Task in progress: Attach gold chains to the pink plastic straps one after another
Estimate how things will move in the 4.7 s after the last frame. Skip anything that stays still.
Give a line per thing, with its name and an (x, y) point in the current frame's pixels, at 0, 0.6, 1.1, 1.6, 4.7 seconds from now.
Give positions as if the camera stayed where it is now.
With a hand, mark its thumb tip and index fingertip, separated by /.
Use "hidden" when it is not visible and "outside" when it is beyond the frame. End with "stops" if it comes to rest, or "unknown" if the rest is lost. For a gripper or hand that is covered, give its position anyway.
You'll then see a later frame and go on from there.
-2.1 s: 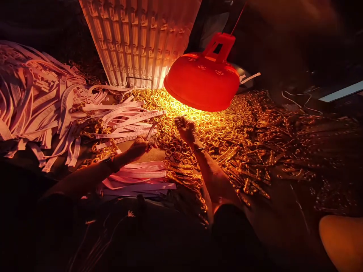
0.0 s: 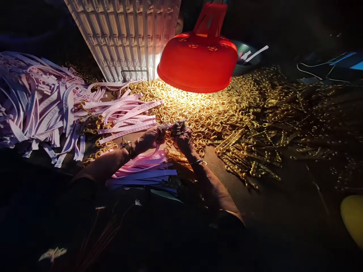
pink plastic strap: (158, 146) (163, 127) (162, 162) (158, 175) hidden
gold chain: (175, 134) (174, 130) (169, 157) (164, 170) hidden
left hand: (170, 130)/(161, 131) (172, 130)/(166, 133) (167, 159)/(161, 159) (166, 174)/(155, 177) (155, 134)/(152, 134)
right hand: (175, 123)/(170, 125) (171, 119)/(172, 125) (159, 167)/(165, 162) (153, 178)/(162, 178) (154, 129)/(152, 127)

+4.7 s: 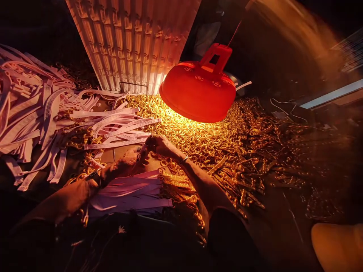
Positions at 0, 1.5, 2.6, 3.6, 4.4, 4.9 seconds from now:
pink plastic strap: (140, 153) (143, 142) (149, 147) (155, 152) (153, 155) (153, 151)
gold chain: hidden (173, 146) (163, 160) (172, 163) (166, 173) (164, 159)
left hand: (149, 155)/(146, 153) (156, 148)/(149, 149) (160, 154)/(153, 155) (165, 158)/(166, 156) (163, 160)/(157, 165) (163, 153)/(154, 158)
right hand: (148, 149)/(147, 146) (165, 137)/(166, 132) (160, 150)/(159, 149) (172, 152)/(173, 154) (165, 162)/(167, 163) (161, 153)/(164, 156)

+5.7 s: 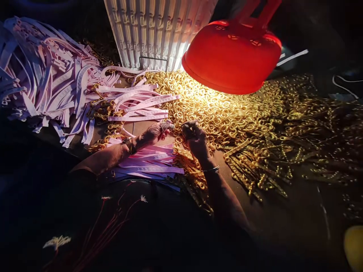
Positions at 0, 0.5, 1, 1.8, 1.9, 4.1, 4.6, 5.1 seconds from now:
pink plastic strap: (166, 129) (167, 131) (172, 128) (168, 170) (167, 168) hidden hidden hidden
gold chain: (184, 136) hidden hidden (175, 166) (173, 166) hidden hidden hidden
left hand: (174, 122)/(170, 128) (178, 125)/(174, 129) (182, 129)/(175, 133) (175, 170)/(166, 172) (175, 168)/(166, 171) unknown

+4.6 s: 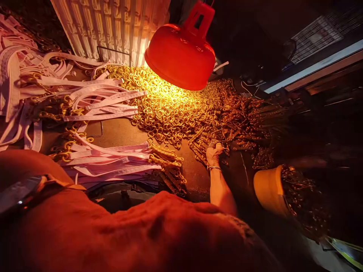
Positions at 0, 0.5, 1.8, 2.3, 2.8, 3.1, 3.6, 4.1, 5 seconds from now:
pink plastic strap: hidden (122, 110) (139, 122) (129, 117) (128, 111) (140, 116) (141, 113) (136, 113) (136, 118)
gold chain: hidden hidden (151, 134) (154, 119) (156, 106) (154, 124) (153, 128) (150, 129) (148, 126)

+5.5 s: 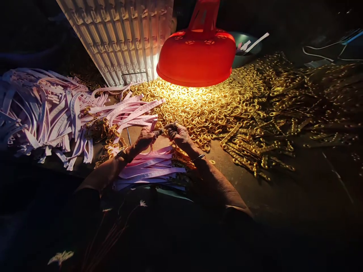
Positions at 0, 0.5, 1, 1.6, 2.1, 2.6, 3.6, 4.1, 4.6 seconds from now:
pink plastic strap: (153, 128) (152, 127) (154, 126) (158, 128) (158, 127) (161, 130) (162, 127) (162, 128) (166, 132)
gold chain: (170, 138) (190, 113) (180, 125) (170, 138) (173, 144) (174, 146) (177, 125) (184, 148) (182, 153)
left hand: (164, 132)/(158, 134) (161, 133)/(157, 134) (164, 129)/(162, 130) (170, 131)/(165, 136) (169, 131)/(163, 136) (171, 134)/(168, 136) (169, 126)/(167, 129) (170, 124)/(162, 129) (175, 130)/(165, 135)
right hand: (168, 130)/(165, 129) (184, 106)/(182, 105) unknown

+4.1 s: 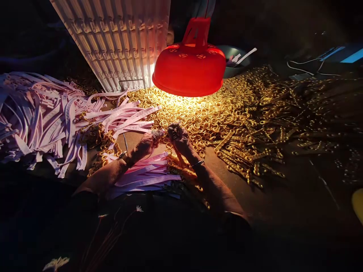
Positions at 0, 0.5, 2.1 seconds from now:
pink plastic strap: (157, 135) (161, 139) (159, 178)
gold chain: (179, 155) (176, 160) (167, 180)
left hand: (165, 131)/(157, 136) (170, 137)/(160, 141) (167, 182)/(159, 187)
right hand: (168, 127)/(167, 130) (166, 129)/(169, 136) (156, 186)/(165, 186)

